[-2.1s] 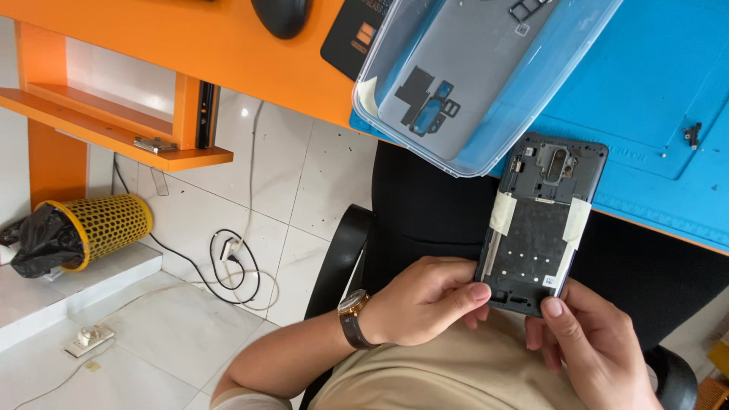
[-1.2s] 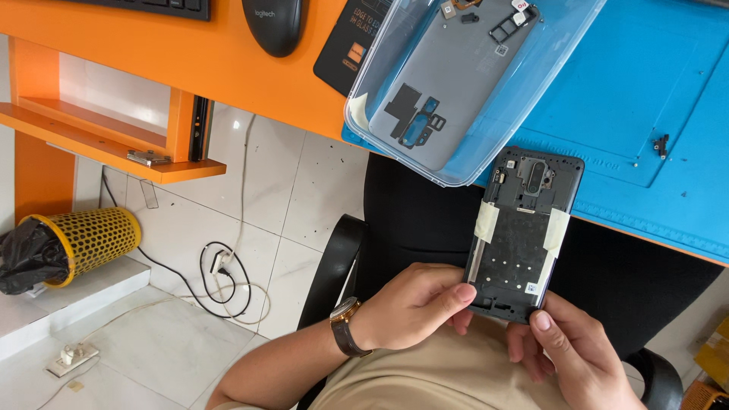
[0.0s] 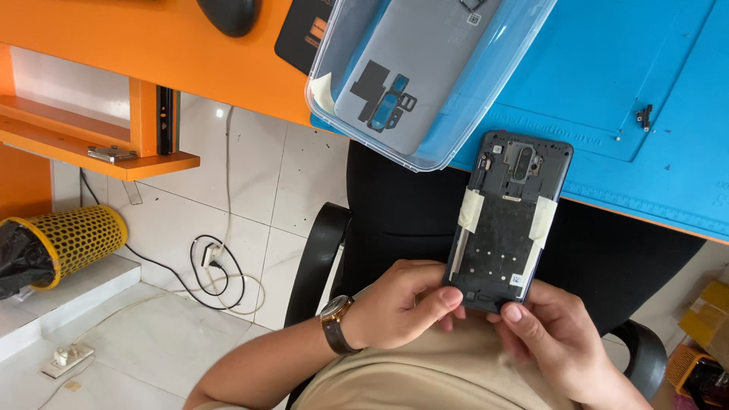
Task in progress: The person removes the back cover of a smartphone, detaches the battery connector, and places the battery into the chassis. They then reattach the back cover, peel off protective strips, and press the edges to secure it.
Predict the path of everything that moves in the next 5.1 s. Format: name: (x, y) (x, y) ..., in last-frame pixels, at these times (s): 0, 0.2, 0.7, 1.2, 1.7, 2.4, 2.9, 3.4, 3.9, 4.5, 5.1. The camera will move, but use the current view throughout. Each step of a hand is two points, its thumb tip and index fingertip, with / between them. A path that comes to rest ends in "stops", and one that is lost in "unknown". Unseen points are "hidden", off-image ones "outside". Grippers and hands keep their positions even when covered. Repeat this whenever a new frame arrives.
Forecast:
blue smartphone without back cover: (508, 222) (505, 229) (504, 223) (576, 326) (586, 377) (553, 341) (549, 340) (543, 343) (583, 348) (602, 275) (593, 283)
strip of cream masking tape: (542, 220) (539, 230) (536, 227) (596, 354) (606, 398) (584, 359) (579, 358) (573, 360) (617, 367) (658, 276) (637, 275)
left hand: (457, 292)/(455, 313) (442, 243)/(445, 271) (449, 223)/(459, 249) (535, 306)/(521, 318) (591, 350)/(550, 361) (534, 305)/(531, 304) (519, 319)/(542, 297) (511, 331)/(532, 307) (549, 309)/(574, 285) (592, 314)/(576, 228) (578, 303)/(569, 228)
right hand: (511, 308)/(494, 321) (530, 297)/(494, 325) (525, 268)/(511, 307) (664, 352)/(608, 332) (647, 375)/(604, 378) (609, 339)/(577, 338) (597, 352)/(558, 335) (575, 374)/(546, 360) (659, 356)/(693, 325) (653, 303)/(677, 288) (653, 301)/(644, 287)

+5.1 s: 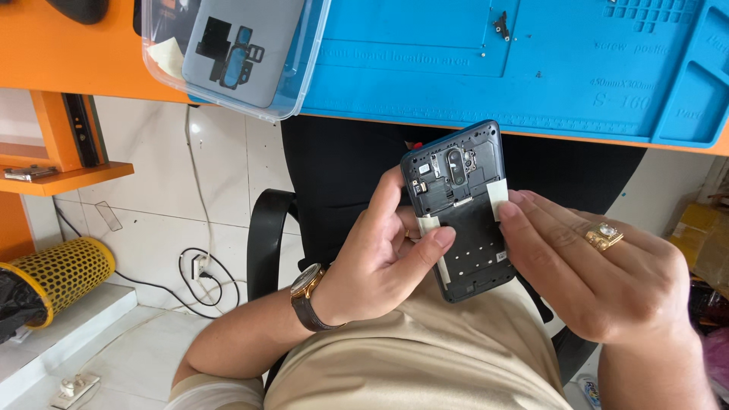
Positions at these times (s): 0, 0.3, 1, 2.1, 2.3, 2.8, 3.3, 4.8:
blue smartphone without back cover: (462, 214) (464, 224) (467, 251) (461, 256) (460, 264) (466, 257) (463, 277) (630, 157)
strip of cream masking tape: (498, 198) (500, 219) (496, 257) (490, 276) (498, 285) (514, 289) (463, 283) (705, 130)
left hand: (449, 236)/(442, 166) (452, 242)/(450, 177) (457, 267)/(460, 196) (446, 257)/(460, 193) (445, 263)/(463, 200) (443, 253)/(461, 203) (472, 247)/(522, 230) (590, 158)/(611, 149)
right hand: (512, 219)/(504, 208) (515, 221)/(522, 222) (505, 243)/(510, 247) (512, 254)/(501, 253) (524, 270)/(510, 276) (551, 288)/(531, 276) (541, 243)/(543, 218) (662, 183)/(676, 152)

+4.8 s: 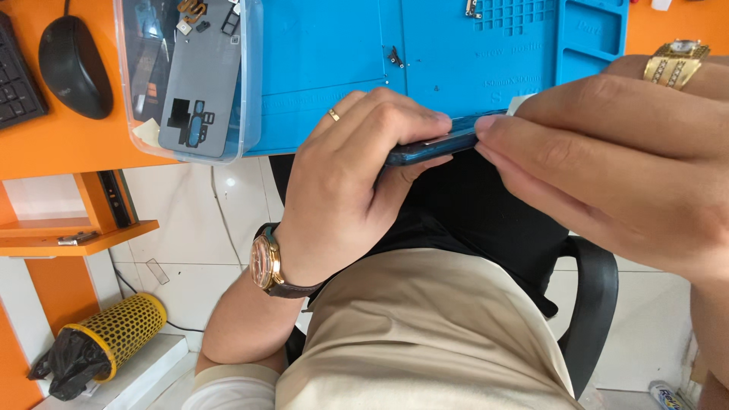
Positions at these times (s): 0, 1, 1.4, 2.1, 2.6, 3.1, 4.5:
blue smartphone without back cover: (467, 137) (490, 145) (498, 198) (466, 252) (422, 273) (430, 285) (446, 292)
strip of cream masking tape: (518, 105) (527, 124) (563, 188) (509, 261) (477, 269) (482, 283) (493, 302)
left hand: (437, 144)/(440, 134) (381, 176)/(425, 156) (479, 242)/(476, 238) (437, 323)/(402, 211) (435, 292)/(385, 220) (443, 304)/(409, 248) (458, 315)/(427, 243)
right hand: (505, 153)/(505, 126) (610, 143)/(614, 129) (578, 182)/(589, 172) (484, 289)/(504, 250) (471, 281)/(477, 272) (478, 297)/(476, 288) (482, 312)/(473, 300)

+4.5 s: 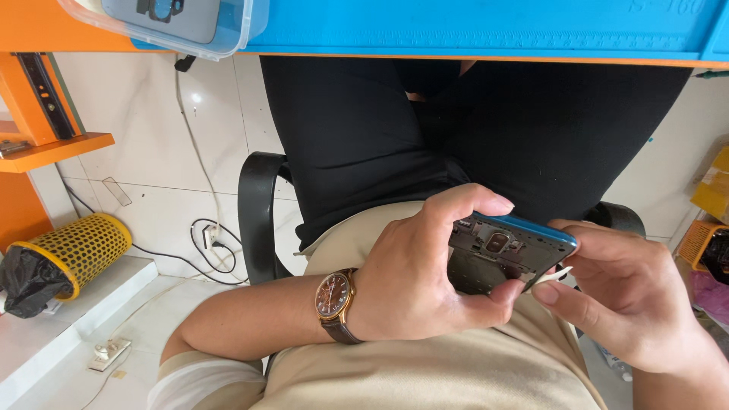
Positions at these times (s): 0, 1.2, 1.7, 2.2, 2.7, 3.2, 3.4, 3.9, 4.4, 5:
blue smartphone without back cover: (497, 260) (489, 252) (495, 264) (500, 258) (502, 258) (502, 253) (501, 252) (509, 253) (515, 265) (507, 252)
strip of cream masking tape: (552, 276) (550, 275) (553, 279) (557, 279) (559, 272) (561, 270) (559, 264) (561, 261) (568, 279) (557, 266)
left hand: (510, 288)/(491, 201) (511, 279)/(487, 197) (507, 295)/(493, 211) (510, 285)/(502, 205) (513, 289)/(503, 206) (508, 275)/(503, 198) (506, 278)/(500, 196) (508, 271)/(505, 204) (513, 284)/(499, 216) (507, 270)/(499, 196)
right hand: (537, 286)/(524, 270) (538, 288)/(545, 269) (541, 290)/(526, 268) (538, 285)/(546, 277) (547, 286)/(531, 255) (541, 283)/(545, 273) (546, 281)/(535, 262) (533, 287)/(536, 251) (545, 293)/(535, 271) (542, 277)/(533, 260)

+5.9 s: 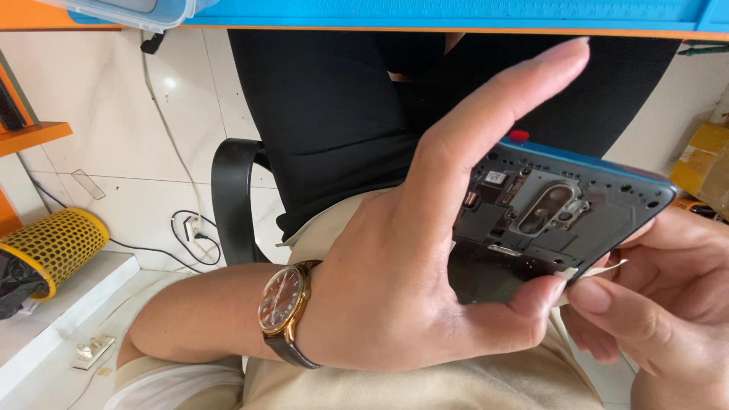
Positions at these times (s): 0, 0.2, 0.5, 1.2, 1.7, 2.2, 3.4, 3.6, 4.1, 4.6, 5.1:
blue smartphone without back cover: (530, 233) (508, 247) (481, 265) (486, 291) (470, 265) (467, 254) (447, 241) (459, 232) (437, 177) (440, 191) (518, 268)
strip of cream masking tape: (598, 270) (559, 271) (529, 287) (512, 314) (514, 286) (509, 269) (504, 252) (522, 243) (524, 185) (551, 224) hidden
left hand: (553, 285)/(541, 81) (516, 288)/(521, 154) (490, 300)/(505, 208) (487, 317)/(486, 240) (476, 297)/(480, 209) (472, 274)/(474, 195) (469, 276)/(462, 158) (482, 264)/(477, 137) (459, 205)/(366, 84) (449, 218)/(358, 82) (557, 249)/(606, 5)
right hand: (574, 286)/(562, 249) (530, 287)/(539, 245) (510, 299)/(514, 272) (498, 320)/(494, 299) (507, 303)/(520, 286) (501, 286)/(511, 265) (505, 266)/(496, 251) (526, 255)/(517, 249) (511, 280)/(539, 227) (545, 289)/(518, 250) (680, 259)/(639, 228)

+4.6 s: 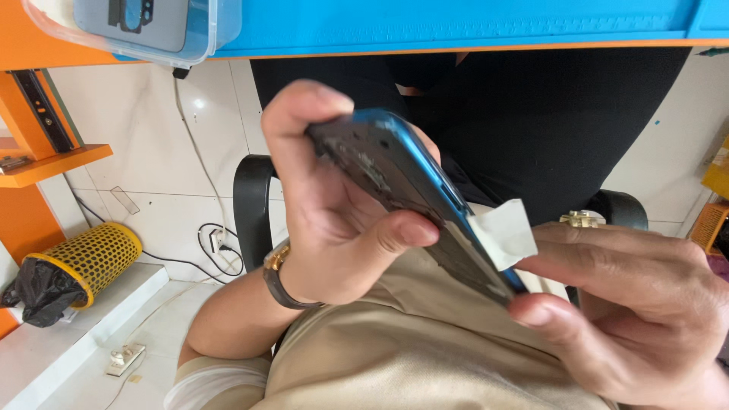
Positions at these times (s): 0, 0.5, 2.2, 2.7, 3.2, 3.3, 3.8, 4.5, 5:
blue smartphone without back cover: (427, 205) (503, 276) (578, 4) outside outside outside (618, 9) outside (541, 98)
strip of cream masking tape: (505, 233) (566, 325) (635, 78) outside outside stops
left hand: (430, 230)/(347, 115) (522, 256)/(560, 41) (554, 6)/outside outside (564, 6)/outside outside outside outside (532, 122)/(528, 110)
right hand: (531, 296)/(510, 259) (666, 267)/(624, 237) (673, 71)/(644, 60) unknown

